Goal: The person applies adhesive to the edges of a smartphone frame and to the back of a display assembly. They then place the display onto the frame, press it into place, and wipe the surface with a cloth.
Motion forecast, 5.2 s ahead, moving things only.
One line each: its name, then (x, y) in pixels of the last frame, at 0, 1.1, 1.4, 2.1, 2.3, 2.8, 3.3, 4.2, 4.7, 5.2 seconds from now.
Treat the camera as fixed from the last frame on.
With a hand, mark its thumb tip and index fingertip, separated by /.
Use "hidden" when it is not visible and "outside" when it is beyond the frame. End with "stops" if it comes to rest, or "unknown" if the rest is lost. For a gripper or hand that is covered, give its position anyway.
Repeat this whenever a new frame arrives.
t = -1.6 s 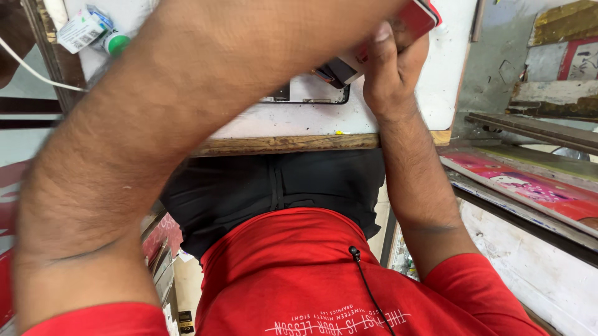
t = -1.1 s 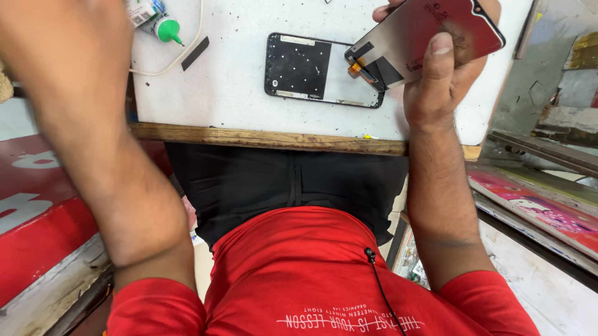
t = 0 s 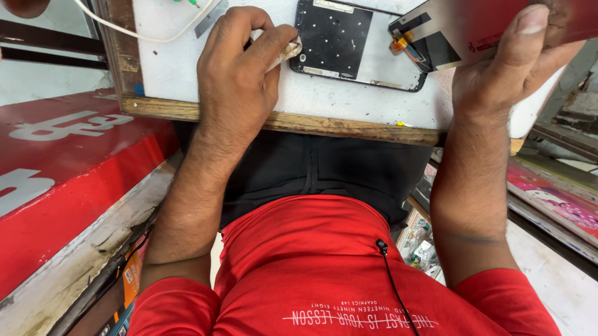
phone display assembly: hidden (482, 35) (480, 35) (480, 37) (479, 38) (478, 39) (482, 37) (480, 40) (492, 20) (514, 12)
patterned cloth: (278, 50) (285, 51) (287, 49) (288, 48) (287, 49) (285, 51) (287, 50) (291, 56) hidden hidden
glue tube with green nozzle: (192, 3) (192, 3) (192, 3) (192, 3) (192, 3) (192, 3) (192, 3) (192, 3) (192, 3) outside

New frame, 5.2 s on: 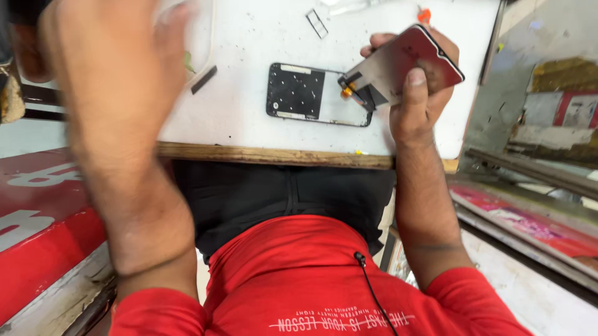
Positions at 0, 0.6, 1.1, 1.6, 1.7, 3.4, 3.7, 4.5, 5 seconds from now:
phone display assembly: (402, 68) (398, 76) (396, 71) (302, 92) (296, 93) (307, 80) (306, 74) (308, 84) (308, 90)
thin metal pry strip: (204, 79) (204, 79) (203, 74) (192, 64) stops
glue tube with green nozzle: (169, 48) (152, 14) hidden hidden hidden outside stops
left hand: (166, 34)/(154, 10) (183, 36)/(148, 8) (204, 79)/(186, 55) (278, 131)/(250, 76) (269, 123)/(245, 72) (268, 119)/(253, 50) (267, 111)/(250, 59) (269, 120)/(256, 52) (269, 124)/(257, 58)
right hand: (412, 74)/(423, 29) (430, 92)/(433, 27) (423, 111)/(428, 24) (284, 133)/(296, 62) (278, 132)/(284, 64) unknown

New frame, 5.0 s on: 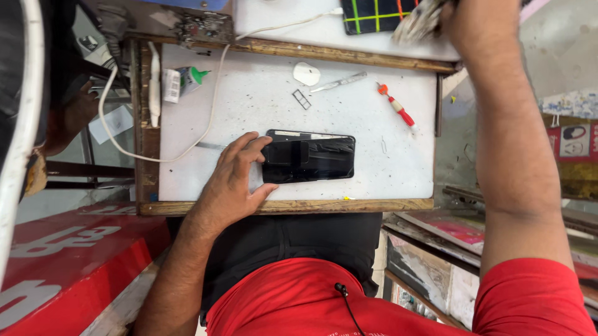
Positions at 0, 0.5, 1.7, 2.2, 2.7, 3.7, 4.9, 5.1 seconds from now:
left hand: (276, 190)/(267, 141) (277, 190)/(267, 142) (292, 187)/(298, 143) (294, 192)/(294, 156) (291, 196)/(290, 155) (302, 184)/(298, 142) (301, 188)/(305, 146) (303, 185)/(306, 143)

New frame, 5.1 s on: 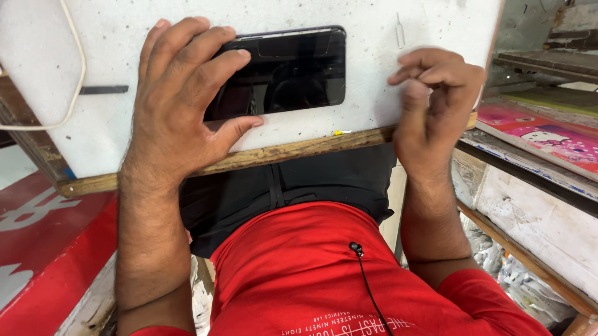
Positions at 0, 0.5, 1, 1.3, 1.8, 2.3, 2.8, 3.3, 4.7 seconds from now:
phone display assembly: (273, 72) (276, 59) stops
left hand: (266, 126)/(245, 62) (270, 118)/(249, 50) (268, 116)/(252, 65) (268, 118)/(255, 67) (270, 116)/(257, 66) (265, 116)/(256, 70) (263, 116)/(255, 69) (260, 114)/(251, 71) (262, 116)/(253, 73)
right hand: (425, 84)/(415, 95) (399, 66)/(404, 74) (395, 81)/(394, 96) (387, 66)/(396, 75) (371, 70)/(378, 74) (352, 83)/(352, 68) (342, 88)/(345, 64) (347, 77)/(348, 50) (326, 126)/(334, 95)

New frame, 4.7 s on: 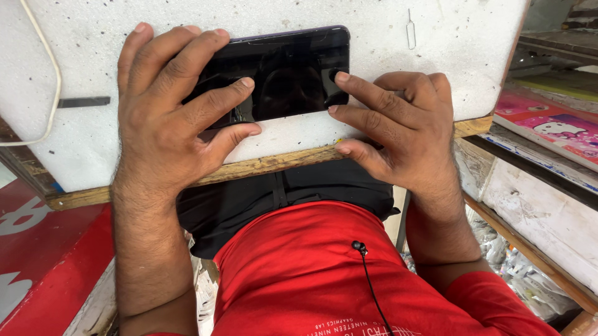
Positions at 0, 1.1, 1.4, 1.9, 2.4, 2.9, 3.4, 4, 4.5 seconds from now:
phone display assembly: (275, 75) (274, 79) (278, 82) (275, 87) (274, 82) (274, 85) (272, 97) (272, 107) (272, 110)
left hand: (261, 135)/(249, 91) (261, 138)/(248, 98) (262, 141)/(247, 101) (261, 144)/(246, 105) (261, 141)/(248, 100) (261, 143)/(247, 103) (258, 147)/(243, 106) (257, 152)/(241, 118) (256, 154)/(237, 119)
right hand: (330, 148)/(339, 111) (335, 131)/(341, 102) (410, 121)/(387, 97) (350, 125)/(355, 105) (340, 113)/(343, 94) (374, 117)/(424, 71) (354, 119)/(362, 120) (346, 134)/(361, 72) (390, 102)/(412, 60)

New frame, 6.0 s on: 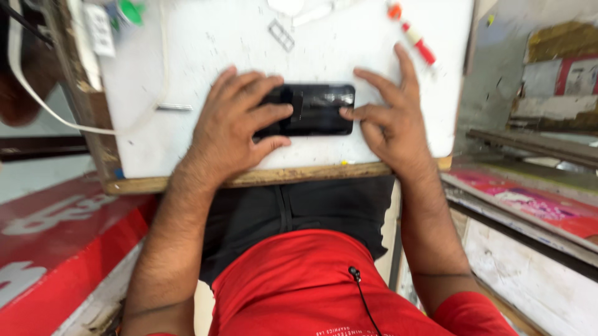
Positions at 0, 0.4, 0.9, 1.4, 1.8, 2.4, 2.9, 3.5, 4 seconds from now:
phone display assembly: (305, 109) (306, 110) (305, 104) (304, 101) (306, 96) (305, 94) (297, 96) (297, 86) (300, 85)
left hand: (289, 148)/(288, 110) (289, 148)/(288, 111) (291, 140)/(288, 104) (292, 138)/(288, 99) (293, 135)/(289, 95) (288, 138)/(287, 95) (234, 104)/(222, 90) (236, 146)/(240, 120) (247, 143)/(252, 114)
right hand: (366, 114)/(348, 115) (367, 116)/(347, 115) (369, 105)/(350, 108) (369, 99)/(349, 105) (369, 101)/(352, 104) (334, 120)/(348, 104) (334, 120)/(350, 109) (349, 110)/(362, 104) (349, 107)/(367, 103)

